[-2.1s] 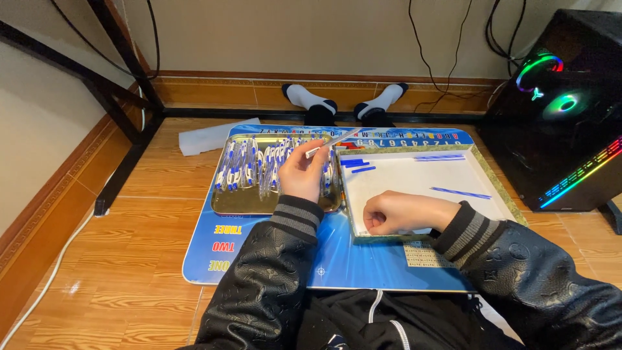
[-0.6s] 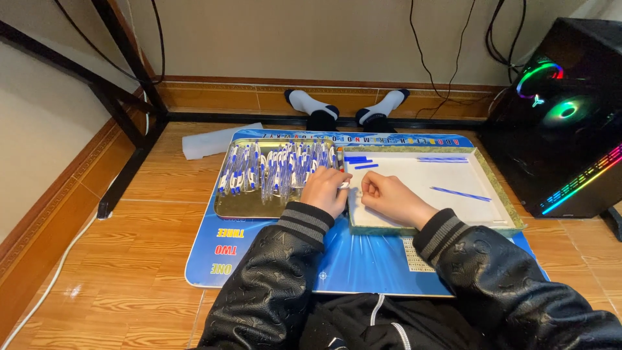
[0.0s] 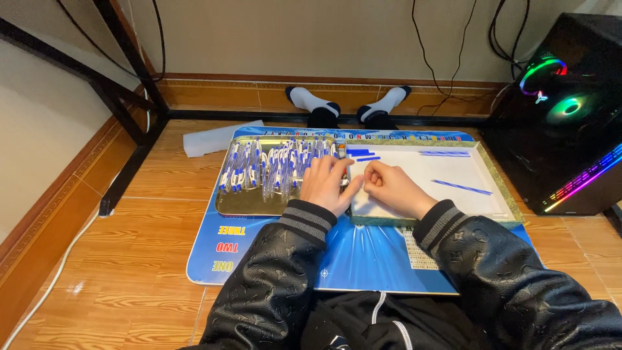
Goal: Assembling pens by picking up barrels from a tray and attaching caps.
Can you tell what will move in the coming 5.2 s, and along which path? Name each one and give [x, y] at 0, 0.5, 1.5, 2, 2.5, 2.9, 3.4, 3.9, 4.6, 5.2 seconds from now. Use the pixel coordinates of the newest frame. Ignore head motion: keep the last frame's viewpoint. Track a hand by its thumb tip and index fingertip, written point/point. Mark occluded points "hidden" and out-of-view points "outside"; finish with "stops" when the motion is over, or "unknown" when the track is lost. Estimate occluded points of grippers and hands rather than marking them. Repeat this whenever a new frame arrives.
thin blue ink refill: [461, 187] [461, 187] [461, 187] [461, 187] [461, 187] [461, 187] [454, 188] [430, 178] [381, 169] [366, 174]
right hand: [366, 190]/[368, 185] [360, 190]/[360, 183] [363, 179]/[364, 176] [362, 176]/[359, 173] [446, 174]/[451, 166] [463, 184]/[462, 182] [458, 198]/[459, 194] [416, 160]/[415, 157] [391, 163]/[383, 164] [385, 164]/[370, 170]

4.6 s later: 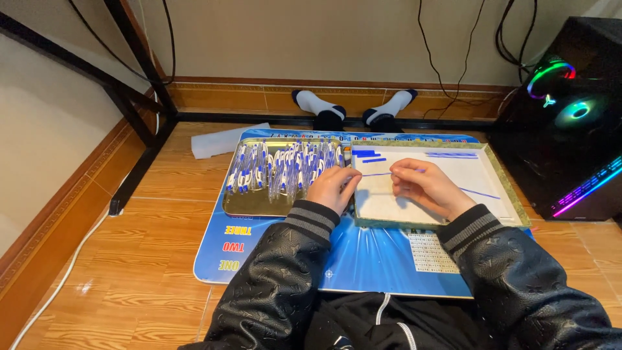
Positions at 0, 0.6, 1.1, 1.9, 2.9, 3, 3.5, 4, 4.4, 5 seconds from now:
thin blue ink refill: [387, 173] [372, 179] [364, 171] hidden hidden hidden hidden hidden hidden hidden
blue plastic pen cap piece: [374, 160] [374, 160] [374, 160] [365, 169] [373, 173] [372, 173] [369, 174] [364, 175] [361, 177] [356, 178]
right hand: [398, 168]/[390, 168] [392, 169]/[377, 175] [379, 185]/[370, 180] [365, 177]/[365, 167] [370, 173]/[366, 170] [370, 173]/[367, 169] [368, 175]/[363, 171] [374, 172]/[370, 167] [370, 175]/[370, 172] [367, 172]/[359, 182]

